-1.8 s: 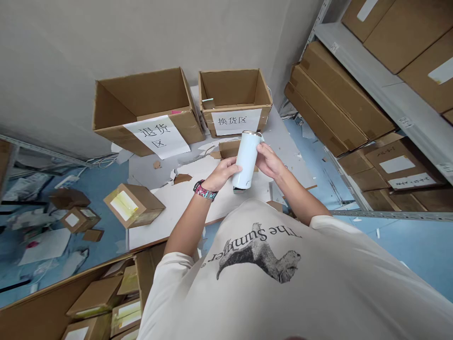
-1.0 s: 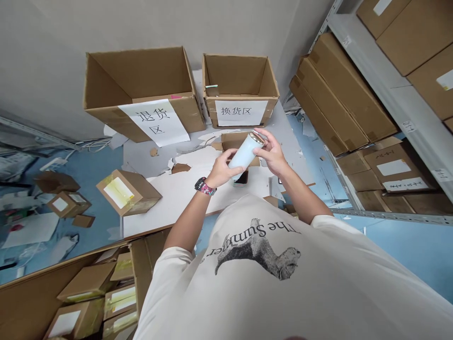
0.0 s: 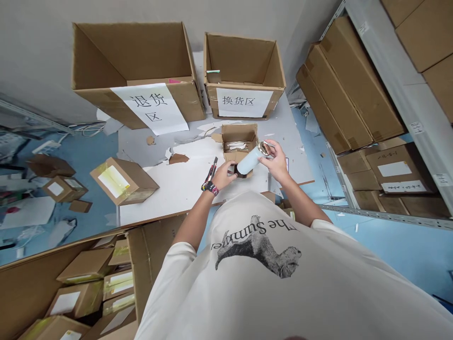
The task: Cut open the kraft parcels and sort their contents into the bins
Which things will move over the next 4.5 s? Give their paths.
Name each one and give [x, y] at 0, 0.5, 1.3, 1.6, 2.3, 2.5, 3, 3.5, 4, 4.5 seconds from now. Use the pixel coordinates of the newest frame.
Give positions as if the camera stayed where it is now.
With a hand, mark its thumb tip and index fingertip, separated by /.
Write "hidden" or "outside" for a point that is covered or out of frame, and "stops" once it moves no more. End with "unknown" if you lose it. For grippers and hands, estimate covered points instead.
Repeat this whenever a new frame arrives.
light blue tumbler: [253, 159] [243, 170] [240, 171] [240, 171] hidden hidden hidden hidden hidden hidden
white and green product box: [240, 175] [239, 176] [238, 175] [237, 174] [242, 170] [242, 172] [241, 172] [239, 173] [237, 172] [244, 74]
left hand: [236, 175]/[238, 165] [236, 177]/[234, 166] [234, 176]/[233, 164] [233, 176]/[232, 164] [236, 173]/[235, 163] [234, 176]/[235, 164] [240, 181]/[239, 168] [239, 179]/[236, 167] [239, 180]/[236, 166] [245, 94]/[236, 63]
right hand: [257, 159]/[263, 142] [244, 177]/[240, 162] [243, 173]/[236, 169] [240, 172]/[236, 168] [248, 170]/[247, 161] [250, 171]/[246, 165] [247, 178]/[242, 168] [241, 181]/[236, 173] [240, 180]/[232, 166] [239, 93]/[238, 72]

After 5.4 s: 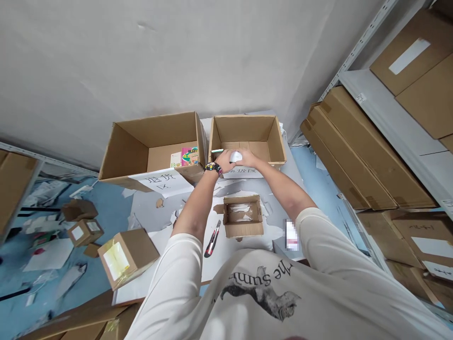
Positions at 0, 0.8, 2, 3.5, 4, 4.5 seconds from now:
small open kraft box: [243, 215] [243, 215] [245, 219] [253, 218] [254, 221] [275, 233]
left hand: [236, 164]/[237, 152] [221, 208]/[223, 203] [227, 225]/[227, 222] [241, 209]/[242, 212] [229, 203]/[236, 204] unknown

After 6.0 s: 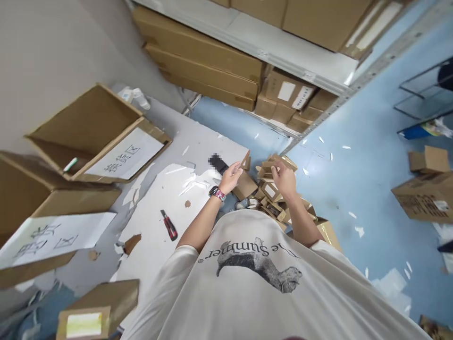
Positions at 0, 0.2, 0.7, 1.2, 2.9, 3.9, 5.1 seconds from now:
kraft parcel with yellow tape: [98, 310] [98, 310] [98, 310] [98, 310] hidden [146, 262] [174, 223]
red and black utility knife: [169, 226] [169, 226] [169, 226] [169, 226] [169, 226] [165, 203] [156, 200]
left hand: [243, 169]/[241, 162] [212, 182]/[211, 176] [150, 231]/[150, 224] [137, 259]/[138, 250] unknown
right hand: [273, 167]/[272, 159] [238, 165]/[235, 158] [170, 200]/[165, 195] [150, 226]/[146, 223] [174, 215]/[171, 213] [179, 208]/[175, 206] [177, 208]/[178, 200]

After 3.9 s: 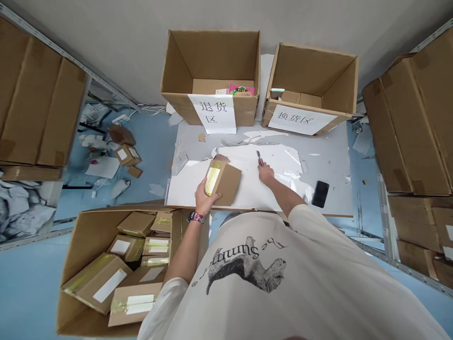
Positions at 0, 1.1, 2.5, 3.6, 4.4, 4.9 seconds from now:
kraft parcel with yellow tape: [222, 180] [255, 182] [252, 188] [270, 182] [255, 183] [258, 182]
red and black utility knife: [260, 161] [270, 159] stops
left hand: [219, 194]/[207, 178] [240, 173]/[239, 171] [238, 183]/[239, 181] [267, 196]/[273, 189] [232, 179]/[233, 184] [243, 186]/[239, 181]
right hand: [260, 174]/[258, 168] [271, 179]/[272, 172] [270, 187]/[265, 181] [283, 190]/[281, 188] [273, 200]/[271, 197] [273, 190]/[273, 178]

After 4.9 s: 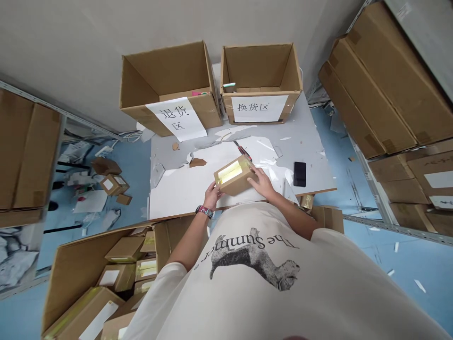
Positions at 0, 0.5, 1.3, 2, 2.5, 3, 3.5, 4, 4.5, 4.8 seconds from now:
red and black utility knife: [242, 150] [242, 150] [242, 150] [242, 150] [242, 150] [241, 154] [268, 156] [254, 167] [234, 175] [233, 175]
left hand: [220, 183]/[218, 180] [219, 184]/[214, 179] [218, 184]/[213, 179] [220, 185]/[215, 180] [230, 186]/[219, 169] [231, 189]/[215, 170] [232, 186]/[217, 166] [228, 184]/[216, 167] stops
right hand: [249, 179]/[247, 168] [252, 179]/[253, 171] [291, 173]/[296, 169] unknown

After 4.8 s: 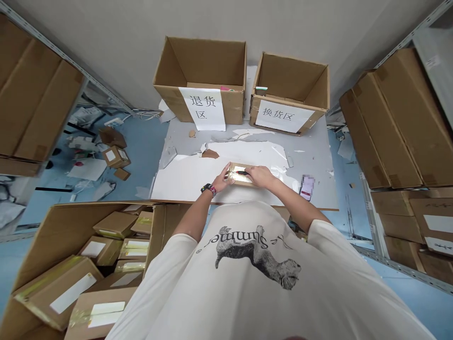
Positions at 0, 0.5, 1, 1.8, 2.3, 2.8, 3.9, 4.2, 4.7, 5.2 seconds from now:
red and black utility knife: [244, 173] [245, 173] [245, 174] [244, 172] [242, 171] [246, 171] [268, 175] [276, 179] [278, 180] [293, 177]
right hand: [247, 175]/[246, 174] [248, 176]/[248, 174] [249, 177]/[247, 174] [249, 176]/[242, 171] [248, 175]/[243, 171] [252, 177]/[246, 173] [278, 180]/[270, 177] [288, 184]/[279, 180] [289, 186]/[281, 181] [300, 184]/[295, 175]

